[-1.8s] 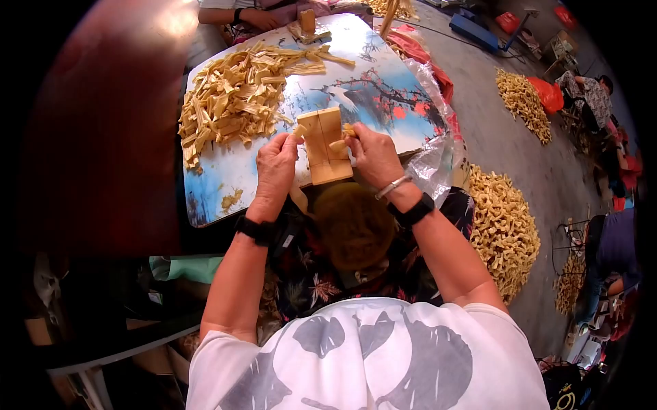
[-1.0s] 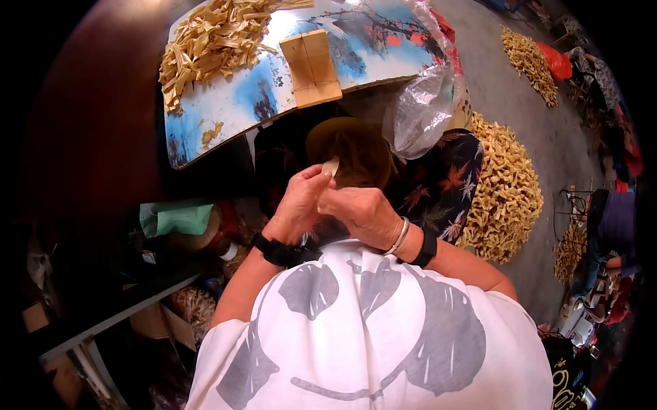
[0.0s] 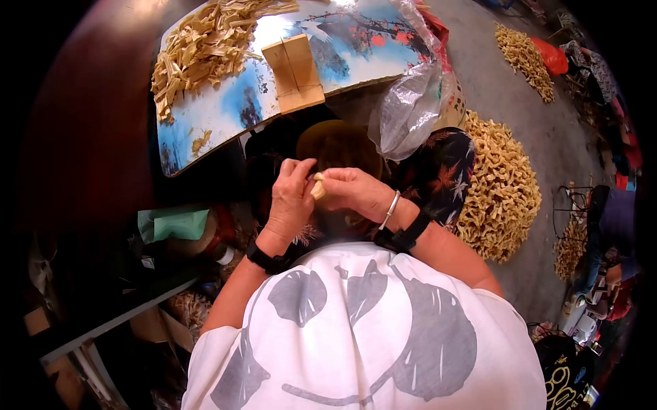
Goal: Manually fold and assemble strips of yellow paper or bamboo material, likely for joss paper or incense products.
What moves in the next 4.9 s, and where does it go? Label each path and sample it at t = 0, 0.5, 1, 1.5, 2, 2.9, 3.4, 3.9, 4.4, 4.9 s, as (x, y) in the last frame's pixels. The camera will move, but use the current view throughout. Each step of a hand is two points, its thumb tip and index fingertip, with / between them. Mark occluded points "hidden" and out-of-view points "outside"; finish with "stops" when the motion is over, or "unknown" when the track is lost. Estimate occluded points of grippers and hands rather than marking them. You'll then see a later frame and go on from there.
long pale yellow strip: (318, 188) (315, 165) (314, 150) (318, 160) (289, 62) (300, 157) (334, 168) (321, 172) (312, 165) (298, 152)
left hand: (308, 177)/(314, 165) (294, 162)/(294, 159) (313, 166)/(320, 163) (305, 173)/(313, 184) (271, 71)/(273, 75) (299, 142)/(305, 145) (313, 176)/(326, 158) (312, 173)/(320, 153) (305, 165)/(308, 164) (304, 162)/(306, 151)
right hand: (322, 179)/(314, 188) (335, 166)/(338, 169) (310, 164)/(318, 149) (318, 141)/(324, 142) (305, 49)/(310, 52) (316, 132)/(315, 128) (333, 162)/(334, 161) (326, 164)/(320, 169) (319, 163)/(316, 171) (319, 167)/(325, 162)

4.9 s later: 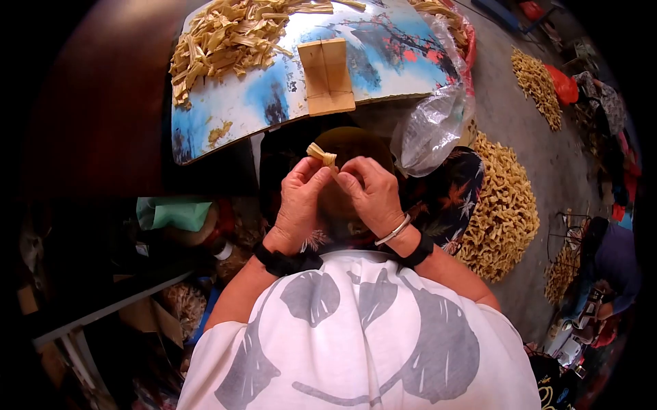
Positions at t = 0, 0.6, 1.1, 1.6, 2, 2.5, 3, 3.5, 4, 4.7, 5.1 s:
long pale yellow strip: (323, 157) (340, 173) (328, 75) (294, 63) (325, 111) (334, 148) (352, 182) (362, 179) (371, 176) (372, 155) (356, 141)
left hand: (329, 168)/(331, 157) (326, 176)/(331, 177) (313, 81)/(312, 83) (294, 68)/(297, 73) (336, 110)/(340, 120) (329, 160)/(340, 158) (347, 182)/(353, 179) (368, 188)/(374, 180) (364, 166)/(373, 154) (357, 148)/(356, 145) (365, 158)/(364, 150)
right hand: (344, 175)/(350, 171) (348, 163)/(352, 160) (344, 67)/(346, 71) (352, 69)/(354, 68) (337, 137)/(338, 142) (333, 159)/(335, 148) (328, 210)/(326, 198) (360, 168)/(355, 170) (379, 166)/(367, 169) (387, 166)/(383, 167) (385, 150)/(381, 141)

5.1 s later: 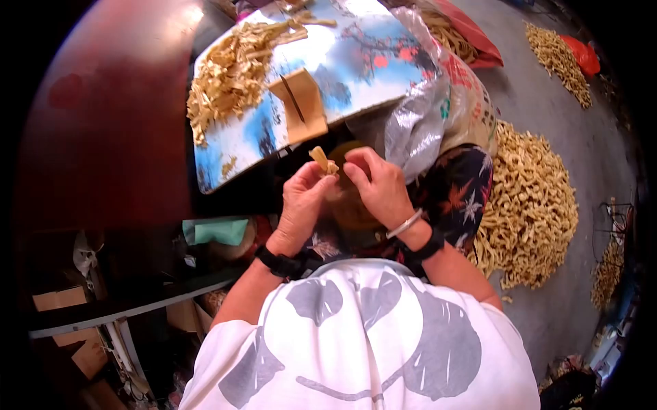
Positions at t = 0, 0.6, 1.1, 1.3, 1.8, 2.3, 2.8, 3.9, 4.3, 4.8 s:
long pale yellow strip: (324, 162) (328, 176) (294, 141) (289, 102) (268, 104) (316, 170) (322, 210) (318, 193) (307, 179) (314, 177)
left hand: (334, 177)/(335, 169) (319, 192)/(321, 185) (284, 147)/(293, 153) (277, 110)/(279, 112) (265, 109)/(276, 109) (312, 173)/(317, 172) (330, 208)/(332, 202) (317, 203)/(311, 195) (289, 180)/(294, 176) (309, 190)/(318, 182)
right hand: (350, 166)/(350, 157) (318, 192)/(320, 186) (296, 127)/(305, 138) (295, 83)/(307, 92) (315, 98)/(322, 93) (303, 171)/(303, 162) (309, 205)/(316, 199) (327, 183)/(323, 188) (321, 185)/(324, 188) (305, 182)/(307, 175)

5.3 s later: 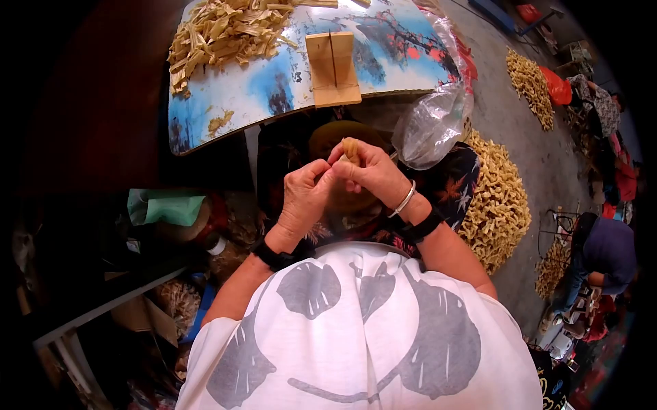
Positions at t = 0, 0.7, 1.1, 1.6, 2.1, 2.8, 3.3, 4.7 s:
long pale yellow strip: (347, 153) (330, 182) (351, 138) (338, 72) (304, 59) (329, 143) (359, 165) (349, 150)
left hand: (337, 168)/(333, 175) (334, 152)/(331, 154) (341, 160)/(343, 160) (315, 79)/(311, 76) (306, 55)/(304, 62) (325, 143)/(333, 151) (348, 178)/(353, 170) (333, 147)/(333, 149)
right hand: (334, 163)/(338, 165) (331, 172)/(330, 169) (344, 154)/(346, 162) (363, 58)/(358, 67) (351, 58)/(356, 57) (350, 137)/(348, 131) (378, 161)/(378, 160) (367, 157)/(364, 161)

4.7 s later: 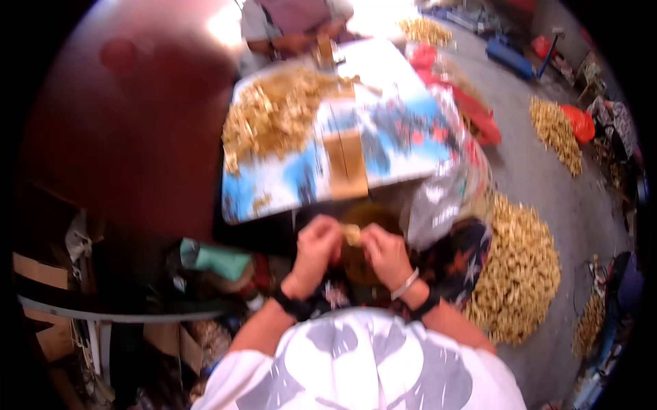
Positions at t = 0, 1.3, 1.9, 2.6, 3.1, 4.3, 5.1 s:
long pale yellow strip: (352, 234) (346, 233) (339, 153) (349, 210) (356, 255) (348, 240) (332, 227)
left hand: (339, 231)/(340, 233) (338, 244)/(339, 241) (326, 151)/(328, 159) (334, 215)/(342, 222) (350, 259)/(355, 253) (347, 246)/(346, 245) (340, 234)/(341, 224)
right hand: (367, 239)/(365, 243) (350, 228)/(352, 229) (358, 150)/(362, 148) (353, 212)/(355, 208) (356, 252)/(358, 248) (347, 244)/(350, 246) (345, 245)/(347, 231)

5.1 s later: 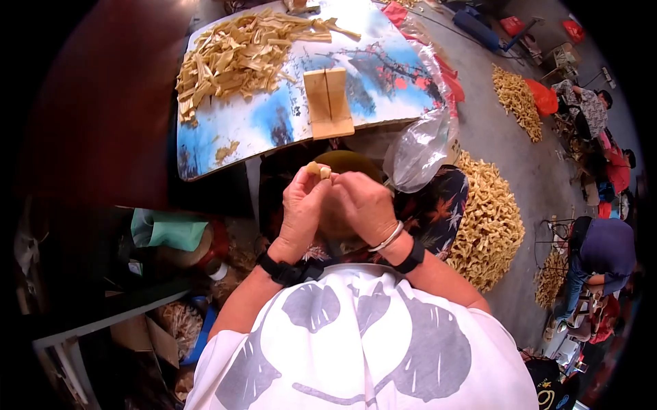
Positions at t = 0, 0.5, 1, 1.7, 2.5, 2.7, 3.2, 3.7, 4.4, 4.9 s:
long pale yellow strip: (320, 171) (338, 186) (341, 190) (331, 98) (345, 152) (348, 166) (355, 200) (358, 186) (338, 179) (338, 172)
left hand: (329, 179)/(329, 167) (331, 192)/(334, 188) (332, 199)/(337, 197) (314, 101)/(314, 105) (338, 154)/(342, 147) (315, 173)/(330, 183) (350, 204)/(359, 195) (352, 192)/(361, 179) (322, 170)/(324, 170) (343, 180)/(347, 174)
right hand: (337, 190)/(339, 174) (342, 166)/(342, 170) (339, 184)/(340, 184) (350, 88)/(351, 94) (342, 148)/(339, 143) (337, 179)/(332, 173) (366, 187)/(358, 192) (360, 182)/(352, 182) (354, 184)/(353, 192) (347, 184)/(352, 175)

